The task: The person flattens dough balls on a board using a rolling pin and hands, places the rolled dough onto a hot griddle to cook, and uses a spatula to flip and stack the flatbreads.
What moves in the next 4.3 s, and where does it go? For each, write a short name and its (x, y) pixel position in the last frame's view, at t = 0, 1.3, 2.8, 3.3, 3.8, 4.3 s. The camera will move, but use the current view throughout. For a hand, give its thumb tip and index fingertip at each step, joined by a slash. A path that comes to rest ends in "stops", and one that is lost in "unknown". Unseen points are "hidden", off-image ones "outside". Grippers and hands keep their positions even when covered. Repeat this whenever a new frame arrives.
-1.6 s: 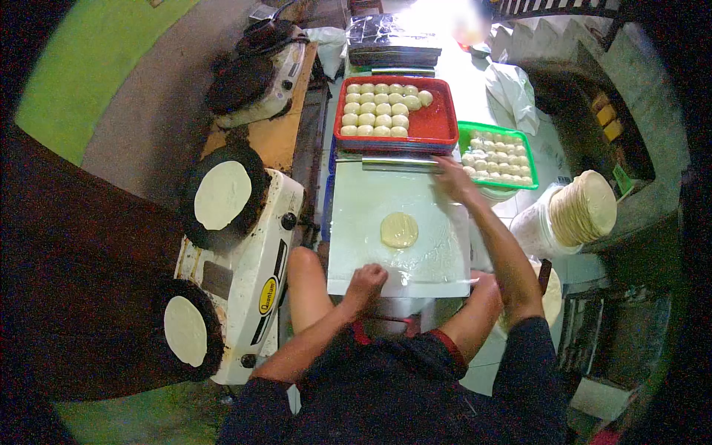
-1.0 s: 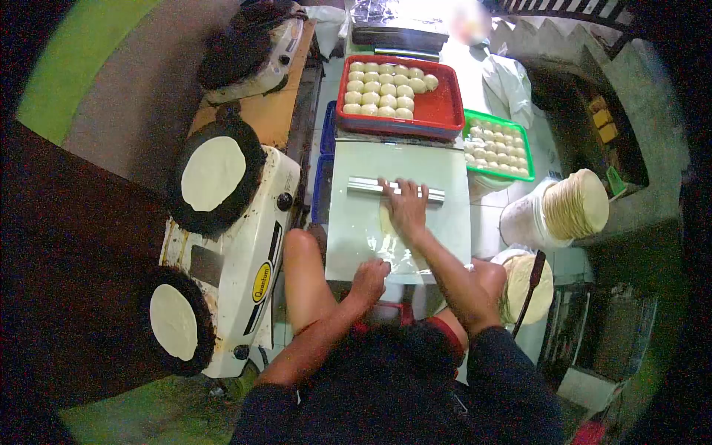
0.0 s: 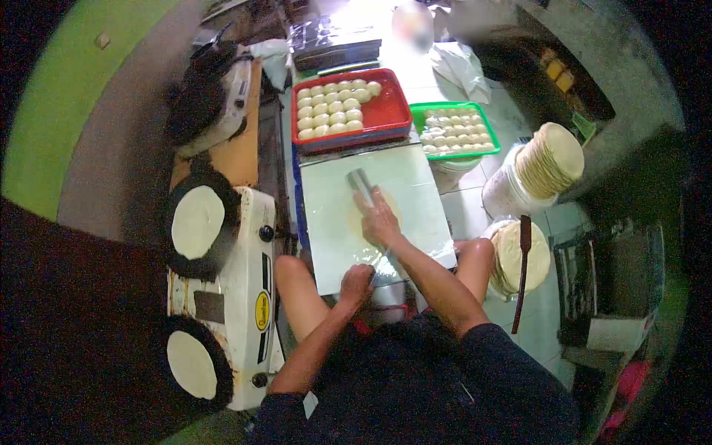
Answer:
steel rolling pin: (372, 207) (379, 205) (360, 157) stops
long dark spatula: (522, 270) (522, 270) (403, 215) (238, 358) (177, 373) (226, 323)
thin round flatbread: (191, 364) (191, 364) (191, 364) (191, 364) (180, 377) (196, 365)
left hand: (368, 282)/(369, 278) (367, 282)/(370, 275) (319, 273)/(298, 251) (284, 361)/(274, 350) (289, 372)/(279, 361) (196, 366)/(177, 363)
right hand: (363, 214)/(359, 194) (371, 218)/(363, 195) (438, 267)/(434, 252) (260, 350)/(244, 350) (189, 366)/(180, 363) (238, 324)/(227, 323)

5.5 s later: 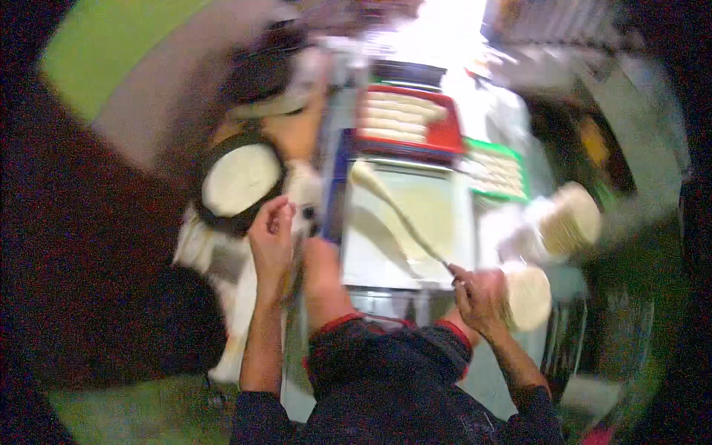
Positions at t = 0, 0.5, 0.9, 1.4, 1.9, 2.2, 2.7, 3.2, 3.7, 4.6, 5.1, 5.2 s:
long dark spatula: (417, 236) (516, 339) (502, 337) (492, 301) (525, 303) stops
clear plastic sheet: (409, 228) (409, 228) (409, 228) (409, 228) (412, 230) (417, 180) (405, 135) stops
pale dough round: (421, 222) (421, 222) (421, 222) (421, 222) (421, 222) (421, 222) (415, 221) (413, 226) (377, 278) (186, 316) stops
thin round flatbread: (369, 181) (540, 289) (532, 294) (526, 294) stops
left hand: (286, 207)/(286, 199) (507, 273)/(509, 281) (534, 298)/(529, 289) (510, 303)/(521, 289) (405, 244)/(401, 237) (410, 136)/(408, 129) (406, 192)/(405, 180) (406, 192)/(400, 197) (355, 265)/(361, 268) (196, 343)/(187, 330) (197, 358)/(196, 359) (184, 353)/(187, 356)
right hand: (459, 284)/(454, 268) (548, 348)/(548, 339) (532, 343)/(537, 340) (524, 333)/(529, 330) (513, 299)/(513, 294) (464, 224)/(462, 222) (417, 188)/(418, 183) (436, 201)/(423, 199) (388, 254)/(358, 239) (203, 327)/(194, 324) (222, 361)/(213, 350) (231, 345)/(223, 335)

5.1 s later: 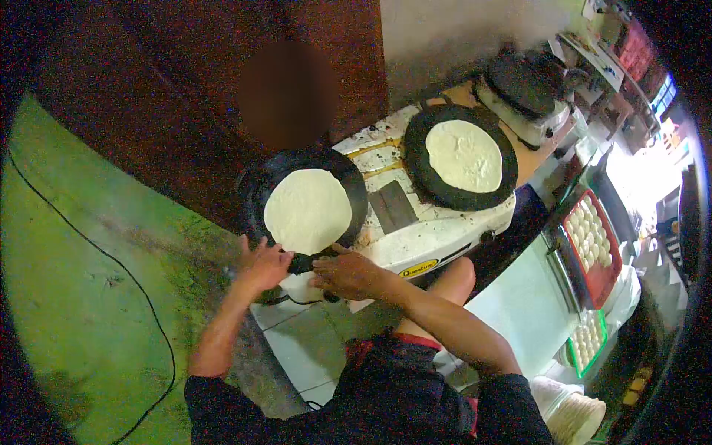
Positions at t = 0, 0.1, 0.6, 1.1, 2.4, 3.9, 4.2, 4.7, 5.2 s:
steel rolling pin: (564, 280) (564, 280) (564, 280) (564, 280) (564, 280) (534, 308) (531, 310) (535, 313) (530, 308)
clear plastic sheet: (584, 256) (584, 256) (577, 265) (552, 277) (533, 321) (515, 321) stops
pale dough piece: (606, 259) (606, 259) (606, 259) (606, 260) (550, 325) (538, 325) stops
left hand: (289, 257)/(282, 253) (290, 248)/(283, 248) (561, 231)/(547, 220) (523, 253)/(512, 235) (529, 313)/(532, 311) (481, 349)/(485, 350) stops
right hand: (320, 290)/(317, 269) (354, 292)/(348, 271) (585, 323)/(583, 317) (602, 253)/(599, 260) (543, 351)/(551, 343) (531, 309)/(542, 300) (528, 313)/(543, 299) (542, 312)/(549, 304) (532, 312)/(553, 295)

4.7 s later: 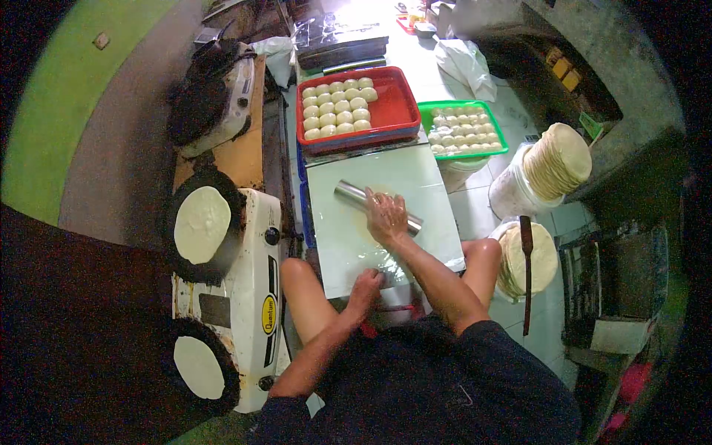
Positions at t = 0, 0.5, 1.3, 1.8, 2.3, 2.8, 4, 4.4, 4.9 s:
steel rolling pin: (378, 207) (369, 211) (379, 203) (366, 158) stops
long dark spatula: (527, 273) (527, 273) (527, 273) (527, 273) (529, 264) (481, 209) (210, 258) (254, 236) (212, 241)
left hand: (376, 287)/(380, 281) (375, 288)/(380, 281) (380, 291)/(383, 283) (392, 214)/(385, 189) (412, 225)/(416, 203) (390, 226)/(389, 200) (213, 254)/(205, 243) (201, 212)/(188, 224) (166, 231)/(180, 253)
right hand: (370, 207)/(367, 194) (365, 218)/(358, 187) (381, 212)/(366, 192) (465, 184)/(475, 161) (529, 304)/(540, 294) (494, 264)/(499, 249) (252, 254)/(240, 245) (310, 242)/(301, 232) (233, 248)/(219, 235)

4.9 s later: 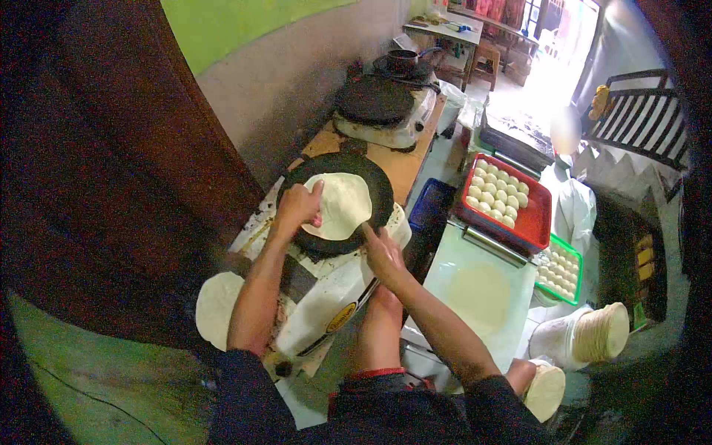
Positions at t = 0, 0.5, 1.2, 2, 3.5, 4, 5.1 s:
long dark spatula: (367, 229) (551, 336) (536, 424) (548, 407) (552, 394) stops
thin round flatbread: (338, 206) (552, 291) (545, 398) (545, 389) stops
pale dough piece: (479, 298) (479, 298) (479, 298) (479, 298) (480, 298) (475, 304) (340, 192)
left hand: (320, 183)/(313, 211) (484, 302)/(482, 305) (537, 382)/(526, 384) (524, 422)/(542, 411) (480, 270)/(486, 259) (480, 276)/(472, 280) (330, 222)/(325, 223)
right hand: (370, 247)/(367, 227) (547, 360)/(556, 342) (528, 434)/(536, 427) (532, 431)/(528, 432) (493, 271)/(492, 263) (503, 286)/(487, 285) (383, 210)/(372, 203)

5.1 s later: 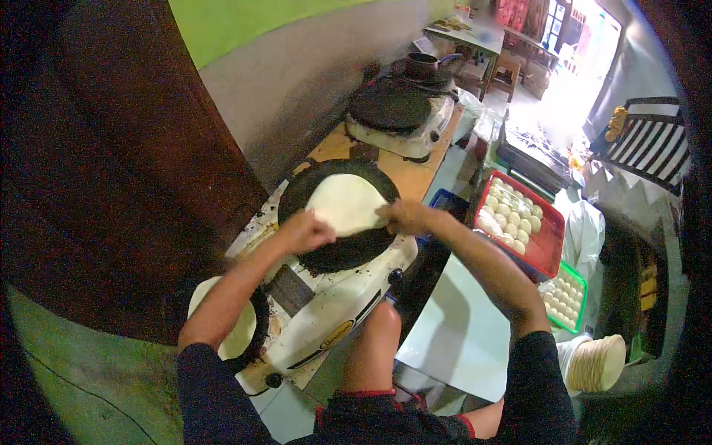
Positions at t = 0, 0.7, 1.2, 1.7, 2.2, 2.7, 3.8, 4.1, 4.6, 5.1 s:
clear plastic sheet: (510, 239) (510, 239) (510, 239) (510, 239) (510, 239) (510, 239) (483, 271) (477, 293) (520, 276) (500, 313)
pale dough piece: (518, 247) (518, 247) (518, 247) (518, 247) (518, 247) (518, 247) (518, 247) (517, 241) (481, 323) (481, 330)
left hand: (332, 238)/(327, 238) (339, 202)/(332, 181) (325, 221)/(315, 196) (348, 226)/(346, 210) (287, 167)/(278, 151) (369, 205)/(365, 182) (459, 284)/(457, 255) (470, 287)/(473, 273) (523, 268)/(524, 264) (495, 315)/(498, 312)
right hand: (391, 228)/(379, 219) (346, 211)/(347, 193) (384, 253)/(383, 246) (395, 278)/(404, 285) (396, 281)/(403, 286) (397, 278)/(401, 286) (536, 236)/(536, 240) (508, 243)/(515, 239) (465, 325)/(475, 307) (462, 343)/(476, 322)

